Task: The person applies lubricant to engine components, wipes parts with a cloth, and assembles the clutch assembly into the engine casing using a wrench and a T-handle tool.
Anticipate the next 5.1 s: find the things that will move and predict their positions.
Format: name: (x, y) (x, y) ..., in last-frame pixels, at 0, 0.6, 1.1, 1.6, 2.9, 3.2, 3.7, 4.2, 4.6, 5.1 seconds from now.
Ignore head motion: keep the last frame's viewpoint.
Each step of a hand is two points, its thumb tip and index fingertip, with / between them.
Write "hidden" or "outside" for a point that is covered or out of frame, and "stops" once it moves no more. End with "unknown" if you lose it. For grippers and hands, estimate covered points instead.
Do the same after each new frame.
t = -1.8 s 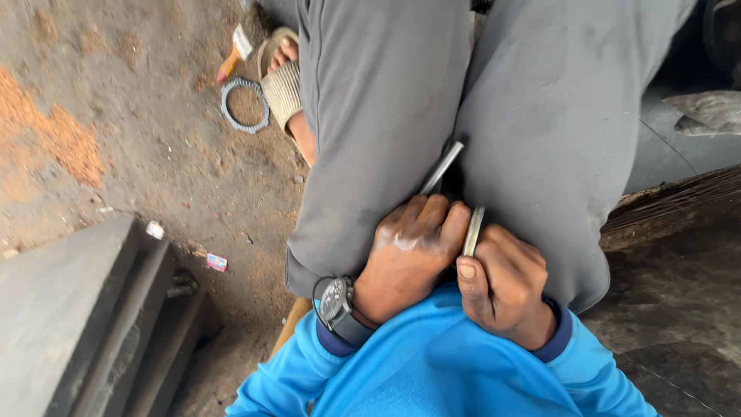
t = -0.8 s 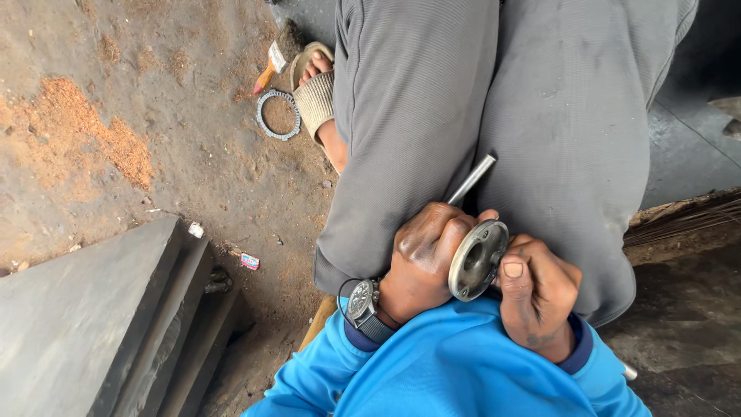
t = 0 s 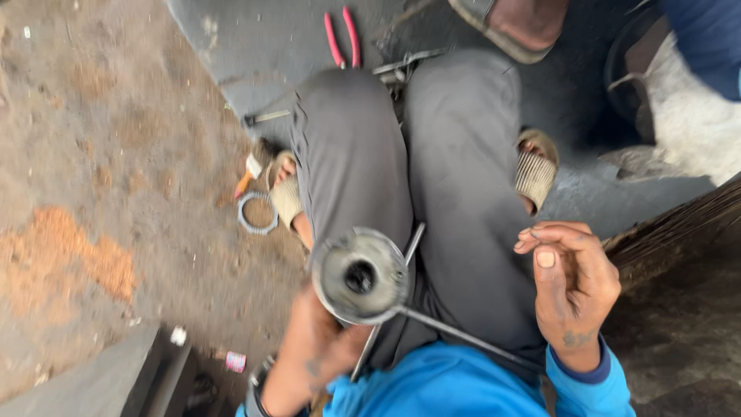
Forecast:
round flanged metal hub: (360, 276) (412, 216) (383, 142) (437, 145) (444, 133) (443, 132) (420, 157) (425, 160) (433, 160) (508, 177)
T-handle socket wrench: (446, 329) (399, 312) (319, 402) hidden hidden hidden hidden hidden hidden hidden
left hand: (387, 302)/(385, 271) (411, 250)/(410, 192) (404, 186)/(384, 134) (443, 167)/(436, 132) (469, 136)/(435, 121) (464, 144)/(424, 115) (444, 170)/(408, 130) (460, 173)/(415, 137) (462, 175)/(419, 134) (492, 183)/(485, 154)
right hand: (545, 242)/(540, 230) (423, 312)/(418, 278) (337, 403)/(311, 387) (361, 390)/(356, 385) (445, 22)/outside (430, 21)/outside (448, 97)/(444, 57) (465, 155)/(446, 102) (459, 152)/(450, 111) (536, 178)/(534, 146)

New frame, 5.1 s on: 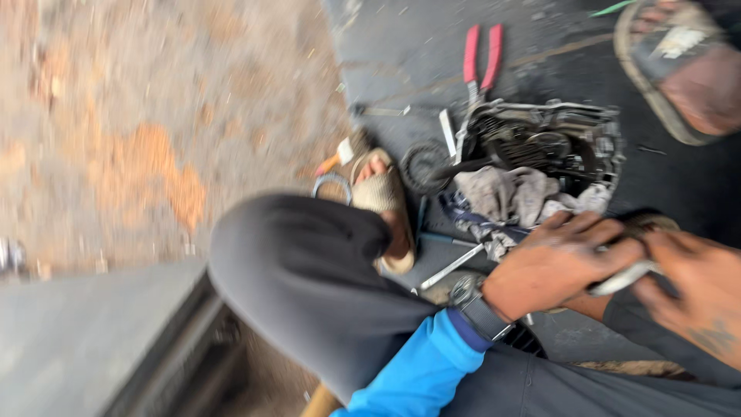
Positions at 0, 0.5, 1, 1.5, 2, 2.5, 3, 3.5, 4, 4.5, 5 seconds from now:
round flanged metal hub: (623, 273) (632, 234) (527, 219) (539, 210) (542, 205) (544, 227) (563, 286) (624, 348) (662, 345) (661, 340) (645, 338)
flat metal scraper blade: hidden hidden hidden hidden hidden outside outside (691, 397) (692, 383) (688, 363) (695, 377)
left hand: (614, 281)/(622, 253) (590, 263)/(612, 217) (492, 179)/(531, 184) (499, 176)/(534, 176) (507, 176)/(533, 175) (508, 169)/(554, 195) (548, 225)/(595, 238) (666, 304)/(629, 321) (715, 302)/(639, 313) (692, 292)/(660, 319) (675, 271)/(639, 323)
right hand: (644, 279)/(652, 245) (671, 224)/(663, 241) (610, 217)/(619, 189) (598, 240)/(574, 173) outside outside outside (645, 397)/(702, 367) (636, 374)/(689, 343) (635, 366)/(699, 331) (642, 389)/(692, 348)

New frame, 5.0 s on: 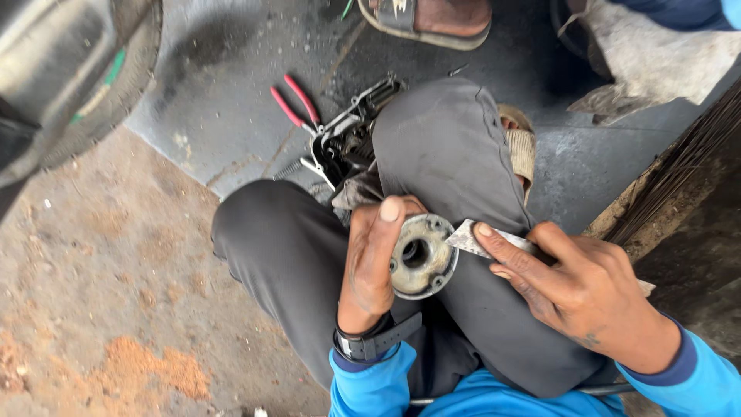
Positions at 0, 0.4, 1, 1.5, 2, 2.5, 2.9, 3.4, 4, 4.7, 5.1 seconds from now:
round flanged metal hub: (420, 255) (426, 259) (427, 238) (394, 247) (407, 252) (428, 230) (394, 232) (390, 227) (372, 219) (384, 222) (366, 243)
flat metal scraper blade: (509, 243) (515, 243) (507, 221) (481, 223) (475, 227) (481, 230) (461, 261) (458, 251) (456, 253) (454, 244) (553, 208)
left hand: (383, 201)/(428, 241) (410, 207)/(434, 240) (373, 168)/(445, 229) (303, 201)/(408, 234) (369, 201)/(417, 217) (409, 221)/(416, 184) (302, 291)/(407, 194) (309, 287)/(410, 186) (310, 267)/(405, 181) (321, 314)/(397, 194) (258, 297)/(357, 217)
right hand: (498, 276)/(477, 229) (505, 270)/(480, 231) (525, 258)/(493, 214) (504, 238)/(485, 220) (465, 260)/(430, 244) (467, 255)/(445, 232) (443, 283)/(423, 264) (449, 269)/(419, 253) (451, 261)/(419, 252) (432, 270)/(418, 242) (609, 122)/(555, 116)

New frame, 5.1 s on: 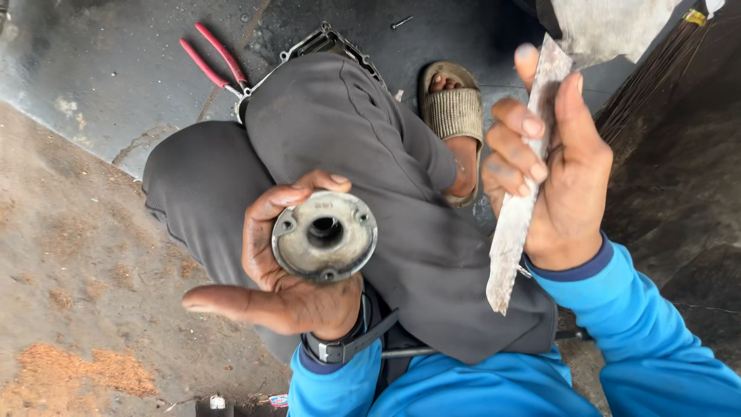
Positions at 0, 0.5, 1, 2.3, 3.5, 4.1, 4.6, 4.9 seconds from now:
round flanged metal hub: (324, 235) (349, 230) (350, 229) (354, 220) (347, 219) (343, 222) (339, 223) (306, 230)
flat metal scraper blade: (524, 180) (501, 193) (439, 251) (362, 202) (367, 208) (360, 212) (352, 215) (340, 245)
left hand: (196, 316)/(311, 207) (222, 292)/(335, 195) (295, 274)/(332, 176) (275, 282)/(337, 190) (261, 283)/(328, 188) (270, 277)/(326, 196) (256, 280)/(315, 207) (206, 327)/(264, 231)
right hand: (585, 82)/(529, 75) (554, 91)/(502, 81) (422, 190)/(400, 163) (391, 212)/(380, 151) (396, 215)/(389, 158) (389, 216)/(383, 160) (382, 222)/(372, 168) (367, 249)/(354, 200)

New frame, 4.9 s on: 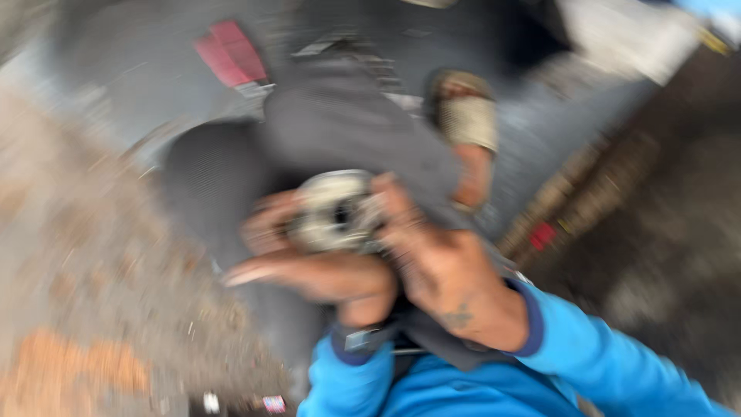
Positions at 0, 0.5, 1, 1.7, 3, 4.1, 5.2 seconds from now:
round flanged metal hub: (336, 212) (347, 236) (301, 247) (213, 307) (272, 159) (269, 165) (343, 321)
T-handle socket wrench: (463, 348) (463, 348) (463, 348) (392, 256) (373, 71) (390, 94) (297, 92)
flat metal scraper blade: (373, 211) (549, 172) (605, 165) (605, 165) hidden hidden hidden
grey and navy rag: hidden (384, 134) (384, 134) (384, 134) (384, 134) (384, 134) (341, 270)
left hand: (240, 288)/(297, 211) (366, 249)/(285, 209) (341, 231)/(249, 186) (267, 307)/(191, 281) (250, 156)/(268, 155) (240, 163)/(264, 166) (342, 285)/(339, 287)
right hand: (390, 236)/(383, 187) (564, 141)/(574, 128) (522, 241)/(508, 225) (424, 305)/(412, 287) (353, 123)/(343, 105) (346, 149)/(342, 141) (243, 210)/(230, 185)

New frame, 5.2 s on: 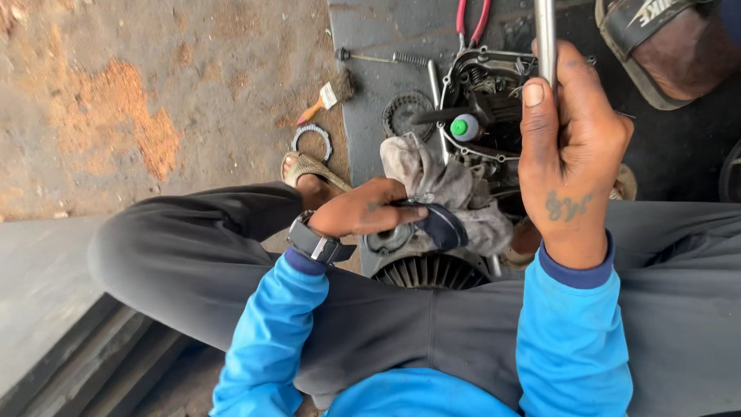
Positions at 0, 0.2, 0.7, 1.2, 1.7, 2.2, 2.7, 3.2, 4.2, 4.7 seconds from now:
round flanged metal hub: (389, 235) (370, 235) (367, 168) (402, 138) (405, 94) (418, 108) (427, 107) (432, 106) (417, 100) (423, 110)
T-handle socket wrench: (545, 46) (544, 52) (531, 54) (474, 61) (461, 92) (457, 110) (450, 111) (479, 84) (483, 60) (464, 94)
grey and navy rag: (442, 199) (440, 190) (346, 125) (390, 118) (375, 94) stops
left hand: (424, 211)/(407, 211) (399, 209)/(380, 217) (378, 132)/(372, 136) (393, 131)/(378, 111) (429, 102)/(385, 82) (439, 113)/(396, 99) (448, 112)/(411, 109) (451, 113)/(413, 107) (437, 90)/(397, 99) (426, 104)/(412, 97)
right hand: (534, 72)/(542, 44) (530, 81)/(542, 49) (514, 93)/(512, 73) (473, 100)/(468, 98) (466, 122)/(468, 136) (463, 131)/(467, 149) (462, 129)/(468, 141) (475, 119)/(484, 128) (480, 92)/(488, 108) (468, 112)/(480, 121)

